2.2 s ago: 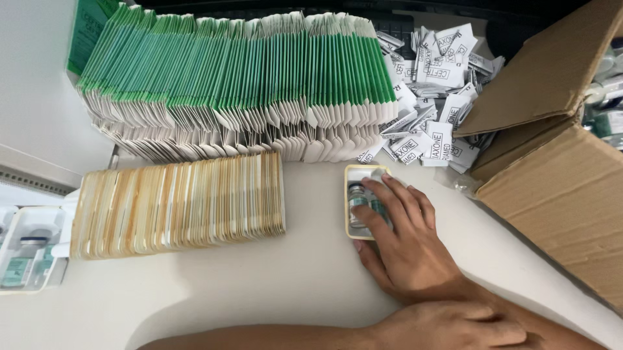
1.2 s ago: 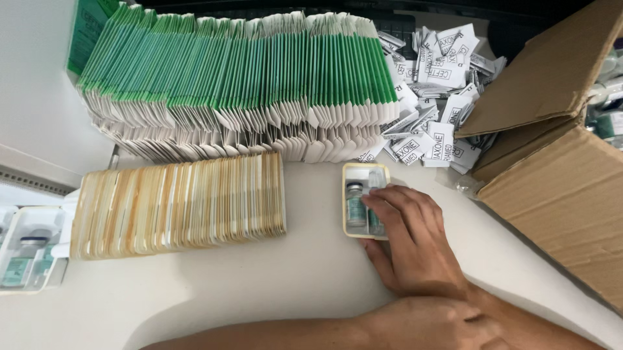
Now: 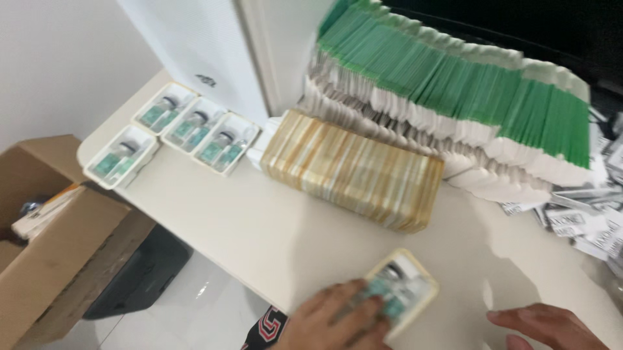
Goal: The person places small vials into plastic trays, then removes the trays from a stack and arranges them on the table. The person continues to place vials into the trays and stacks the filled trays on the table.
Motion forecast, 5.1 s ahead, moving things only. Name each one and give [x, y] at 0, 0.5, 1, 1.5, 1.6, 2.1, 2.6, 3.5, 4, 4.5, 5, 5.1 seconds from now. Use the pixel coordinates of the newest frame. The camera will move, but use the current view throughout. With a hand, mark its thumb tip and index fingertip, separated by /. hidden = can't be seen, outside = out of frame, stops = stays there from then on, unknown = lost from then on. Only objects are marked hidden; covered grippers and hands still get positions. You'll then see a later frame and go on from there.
cream plastic tray with vial and ampoule: [396, 291] [193, 191] [162, 173] [175, 161] [175, 161] [175, 161] [175, 161] hidden hidden hidden hidden hidden
stack of nested plastic trays: [349, 170] [349, 170] [349, 170] [359, 171] [369, 187] [387, 247] [409, 239] [396, 239] [396, 235] [396, 237] [398, 243] [398, 245]
left hand: [383, 339]/[383, 321] [186, 223]/[176, 214] [194, 209]/[174, 189] [415, 260]/[418, 181] [425, 274]/[435, 199] [438, 318]/[520, 251] outside/[622, 281] [553, 318]/[585, 302] [554, 320]/[577, 317] [549, 312]/[574, 315] [553, 326]/[578, 332] [548, 331]/[578, 339]
right hand: [508, 333]/[495, 313] [499, 312]/[492, 301] [488, 306]/[484, 292] [500, 302]/[506, 294] [508, 302]/[513, 283] [519, 310]/[530, 259] outside/[590, 288] [531, 335]/[587, 300] [531, 338]/[587, 311] [526, 342]/[586, 317] [527, 342]/[576, 336] [519, 332]/[576, 341]

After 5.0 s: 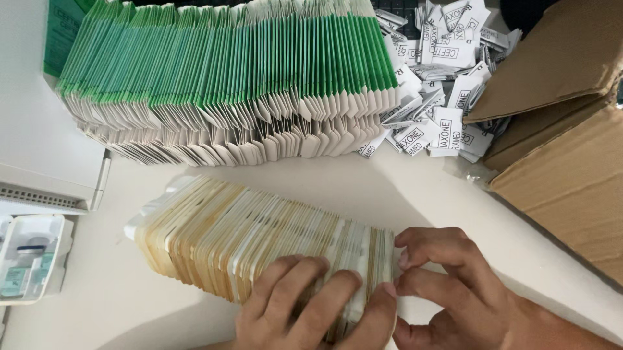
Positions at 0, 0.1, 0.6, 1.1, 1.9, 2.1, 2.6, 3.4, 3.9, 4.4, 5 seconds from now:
stack of nested plastic trays: [265, 255] [268, 256] [270, 255] [278, 251] [287, 252] [291, 251] [296, 252] [301, 253] [249, 236] [200, 224] [190, 222]
white plastic tray: hidden hidden hidden hidden hidden hidden hidden [414, 292] [472, 267] [425, 242] [420, 236]
left hand: [375, 287]/[385, 290] [376, 293]/[391, 292] [385, 294]/[393, 302] [380, 287]/[388, 300] [384, 302]/[387, 311] [389, 309]/[387, 317] [403, 323]/[391, 321] [381, 326]/[372, 311] [334, 282]/[359, 248] [288, 243]/[288, 201] [313, 246]/[285, 206]
right hand: [380, 298]/[399, 277] [372, 292]/[403, 280] [386, 294]/[412, 283] [383, 289]/[409, 285] [386, 312]/[400, 293] [386, 314]/[402, 295] [402, 322]/[412, 304] [398, 321]/[420, 322] [501, 271]/[529, 255] [431, 222]/[435, 176] [435, 210]/[435, 189]

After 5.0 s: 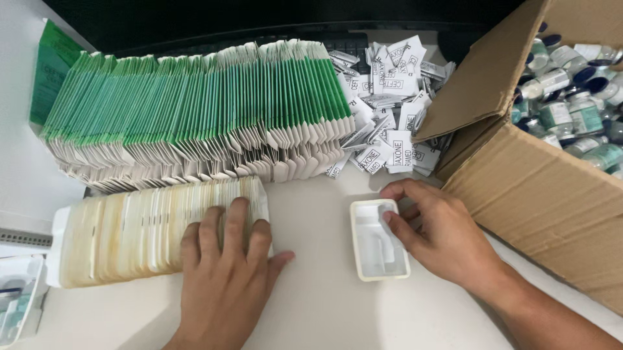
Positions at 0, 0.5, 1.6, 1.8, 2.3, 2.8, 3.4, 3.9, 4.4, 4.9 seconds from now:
white plastic tray: [380, 239] [372, 219] [372, 219] [372, 219] [372, 219] [372, 219] [372, 219] [372, 219] [358, 244] [347, 247]
glass vial with blue cap: hidden hidden outside outside outside outside [321, 231] [320, 255] [327, 272] [327, 271]
glass ampoule with teal label: hidden hidden hidden hidden hidden outside [352, 229] [346, 250] [370, 229] [357, 240]
left hand: [285, 258]/[257, 223] [348, 255]/[332, 215] outside outside outside outside [344, 233]/[347, 219] [345, 258]/[348, 249] [349, 276]/[344, 245] [340, 268]/[328, 264]
right hand: [388, 215]/[388, 197] [433, 199]/[427, 181] outside outside outside outside [360, 268]/[358, 215] [351, 292]/[349, 228] [376, 259]/[372, 208] [367, 273]/[356, 233]

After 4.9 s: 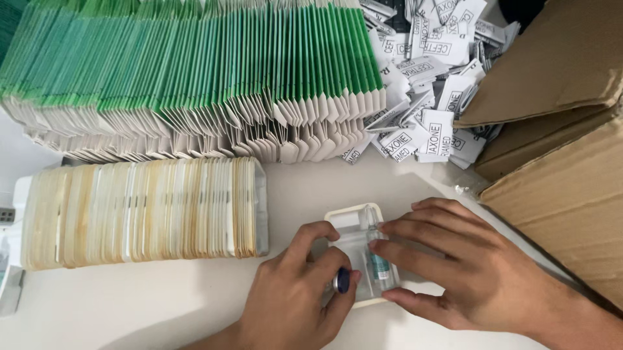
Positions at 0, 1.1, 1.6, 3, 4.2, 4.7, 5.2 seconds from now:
white plastic tray: [362, 255] [364, 237] [367, 223] [370, 217] [361, 214] [362, 215] [355, 209]
glass vial with blue cap: [337, 281] [334, 269] [327, 238] [377, 240] [351, 226] [354, 234] hidden
glass ampoule with teal label: [379, 255] [372, 243] [374, 223] hidden [374, 221] [374, 225] hidden
left hand: [352, 279]/[339, 273] [351, 282]/[334, 235] [339, 255]/[337, 217] [373, 276]/[354, 191] [354, 259]/[359, 222] [358, 265]/[354, 209] [344, 265]/[351, 214]
right hand: [387, 295]/[379, 248] [379, 286]/[381, 249] [378, 270]/[379, 228] [378, 270]/[389, 211] [374, 265]/[382, 245] [375, 262]/[380, 222] [388, 256]/[374, 228]

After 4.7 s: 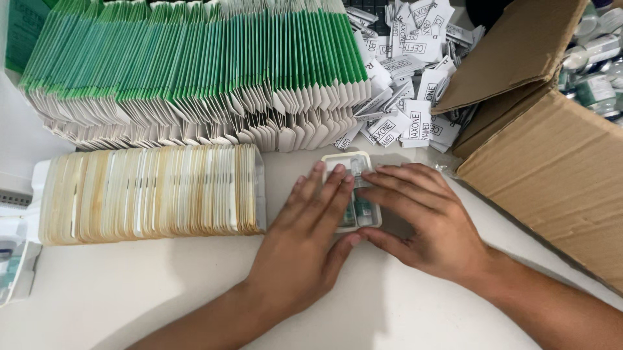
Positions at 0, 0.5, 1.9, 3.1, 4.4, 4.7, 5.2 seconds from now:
white plastic tray: [351, 191] [346, 188] [350, 194] [339, 186] [337, 231] [273, 296] outside
glass vial with blue cap: [345, 207] hidden [339, 204] [336, 200] hidden outside outside
glass ampoule with teal label: [363, 199] hidden [361, 196] [358, 195] [335, 274] outside outside
left hand: [350, 235]/[344, 185] [337, 239]/[342, 191] [340, 216]/[312, 149] [331, 204]/[310, 147] [315, 293]/[321, 245] outside/[242, 336] outside
right hand: [364, 233]/[367, 196] [377, 228]/[363, 203] [364, 214]/[372, 153] [355, 239]/[361, 167] [343, 298]/[351, 251] outside/[270, 330] outside

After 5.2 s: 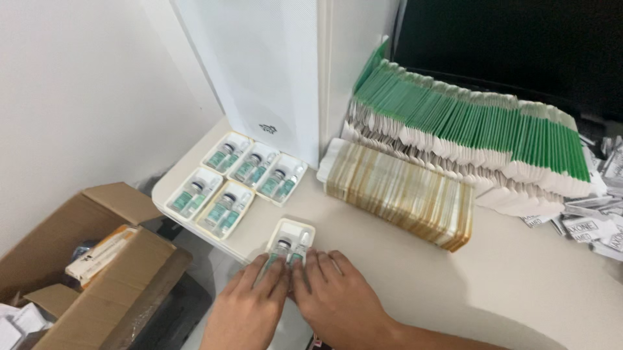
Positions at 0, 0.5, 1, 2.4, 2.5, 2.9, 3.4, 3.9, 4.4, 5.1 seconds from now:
white plastic tray: [289, 251] [260, 227] [278, 201] [278, 201] [278, 201] [278, 201] [278, 201] [278, 201] hidden hidden
glass vial with blue cap: [279, 254] [251, 230] [290, 221] hidden hidden hidden hidden hidden hidden hidden
glass ampoule with teal label: [299, 252] [270, 230] [304, 224] hidden hidden hidden hidden hidden hidden hidden
left hand: [278, 292]/[283, 268] [244, 270]/[254, 245] [416, 252]/[446, 211] outside outside outside outside outside outside outside
right hand: [302, 293]/[303, 261] [277, 271]/[272, 237] [464, 242]/[466, 215] outside outside outside outside outside outside outside

